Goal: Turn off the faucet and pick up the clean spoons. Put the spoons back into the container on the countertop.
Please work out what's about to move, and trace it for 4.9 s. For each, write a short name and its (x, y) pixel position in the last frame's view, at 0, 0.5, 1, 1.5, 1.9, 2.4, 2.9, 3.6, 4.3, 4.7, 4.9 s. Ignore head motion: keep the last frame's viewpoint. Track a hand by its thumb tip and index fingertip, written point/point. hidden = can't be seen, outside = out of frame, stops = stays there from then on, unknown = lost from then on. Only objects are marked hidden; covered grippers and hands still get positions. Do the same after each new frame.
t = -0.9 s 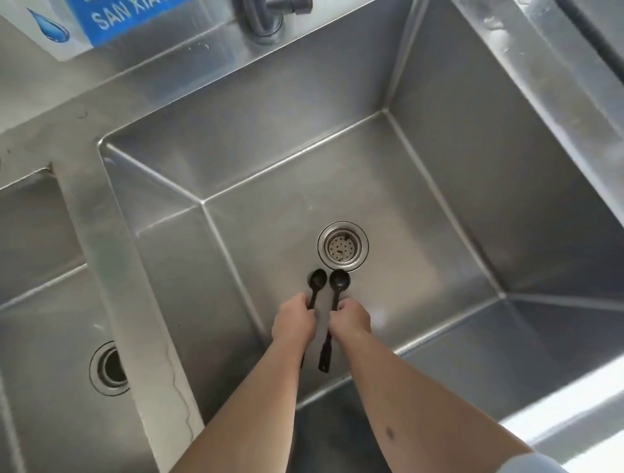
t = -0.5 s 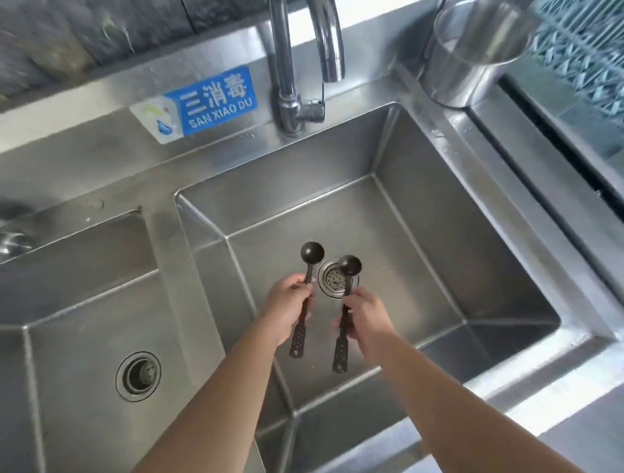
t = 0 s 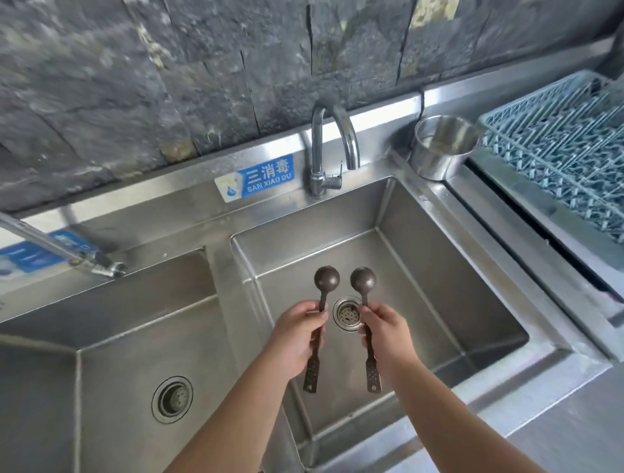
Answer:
dark brown long-handled measuring spoon: (319, 329) (331, 351) (330, 354) (319, 368) (295, 433) outside hidden hidden hidden hidden hidden
dark brown long-handled measuring spoon: (368, 330) (365, 351) (364, 358) (365, 370) (359, 444) outside hidden hidden hidden hidden hidden
left hand: (329, 317)/(332, 312) (338, 336)/(338, 333) (336, 339)/(335, 339) (323, 349)/(327, 347) (300, 423)/(316, 421) outside unknown
right hand: (360, 311)/(361, 320) (363, 328)/(361, 333) (361, 334)/(360, 338) (359, 345)/(358, 350) (362, 417)/(346, 414) outside unknown

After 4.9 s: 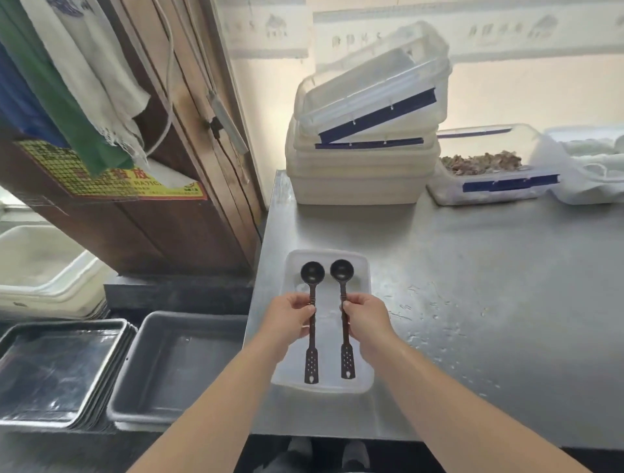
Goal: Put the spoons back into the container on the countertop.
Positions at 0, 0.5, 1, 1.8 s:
dark brown long-handled measuring spoon: (344, 319) (336, 332) (334, 333) (333, 326)
left hand: (310, 310)/(317, 305) (307, 312)/(315, 311) (304, 318)/(311, 315) (308, 304)/(305, 281)
right hand: (346, 307)/(335, 300) (340, 323)/(332, 318) (342, 324)/(335, 319) (325, 313)/(332, 293)

